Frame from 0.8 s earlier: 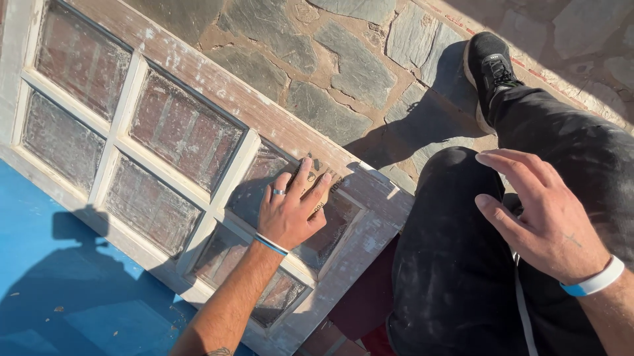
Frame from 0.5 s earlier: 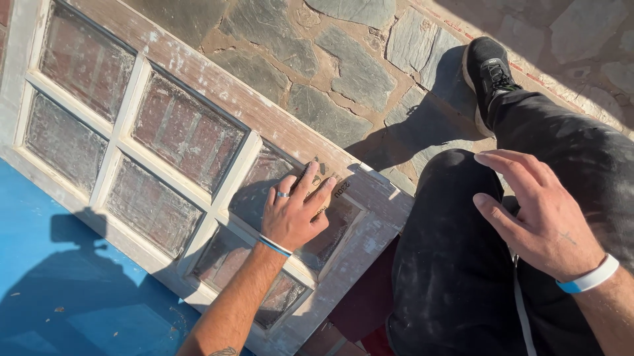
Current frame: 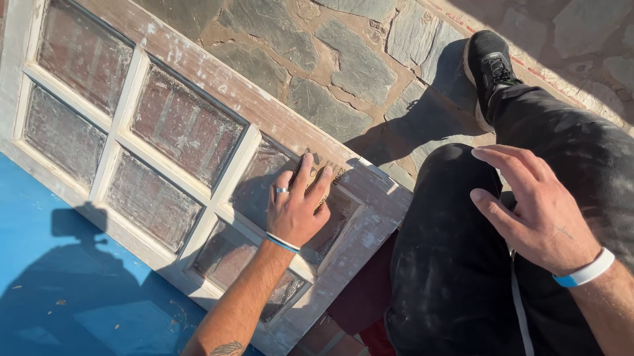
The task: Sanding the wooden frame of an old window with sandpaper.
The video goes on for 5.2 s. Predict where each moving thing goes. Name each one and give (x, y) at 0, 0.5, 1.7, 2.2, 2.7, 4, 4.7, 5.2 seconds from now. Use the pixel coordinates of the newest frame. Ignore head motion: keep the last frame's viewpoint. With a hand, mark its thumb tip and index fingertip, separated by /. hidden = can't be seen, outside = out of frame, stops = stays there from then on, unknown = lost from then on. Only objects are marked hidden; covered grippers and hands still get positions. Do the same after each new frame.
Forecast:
folded piece of sandpaper: (320, 175) (265, 132) (337, 181) (358, 195) (389, 216) (348, 196) (379, 229) (351, 207)
left hand: (312, 196)/(319, 164) (292, 169)/(295, 136) (353, 214)/(358, 180) (359, 221)/(370, 198) (385, 249)/(397, 217) (366, 220)/(366, 188) (368, 242)/(375, 214) (359, 234)/(362, 202)
right hand: (475, 198)/(479, 155) (474, 195)/(478, 153) (624, 212)/outside outside outside outside outside outside

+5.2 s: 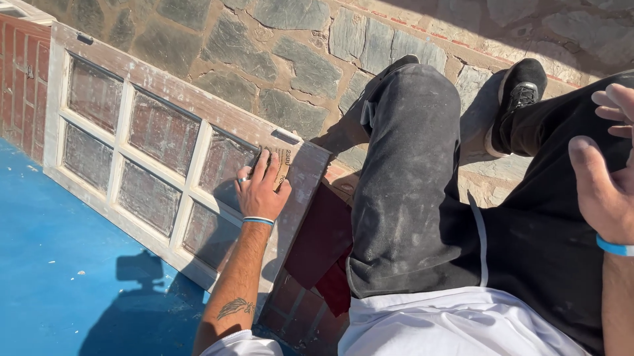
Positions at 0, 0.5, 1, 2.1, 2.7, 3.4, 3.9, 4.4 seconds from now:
folded piece of sandpaper: (274, 166) (304, 186) (308, 191) (320, 174) (307, 215) (311, 200) (313, 174) (315, 176)
left hand: (287, 189)/(282, 161) (302, 205)/(297, 183) (303, 210)/(297, 191) (333, 200)/(317, 179) (322, 236)/(300, 218) (302, 219)/(299, 197) (317, 205)/(308, 184) (329, 204)/(316, 183)
right hand: (567, 145)/(606, 101) (563, 145)/(599, 108) (560, 142)/(599, 99) (571, 139)/(610, 96) (572, 131)/(613, 84) (566, 142)/(601, 101) (558, 140)/(594, 99) (561, 137)/(595, 94)

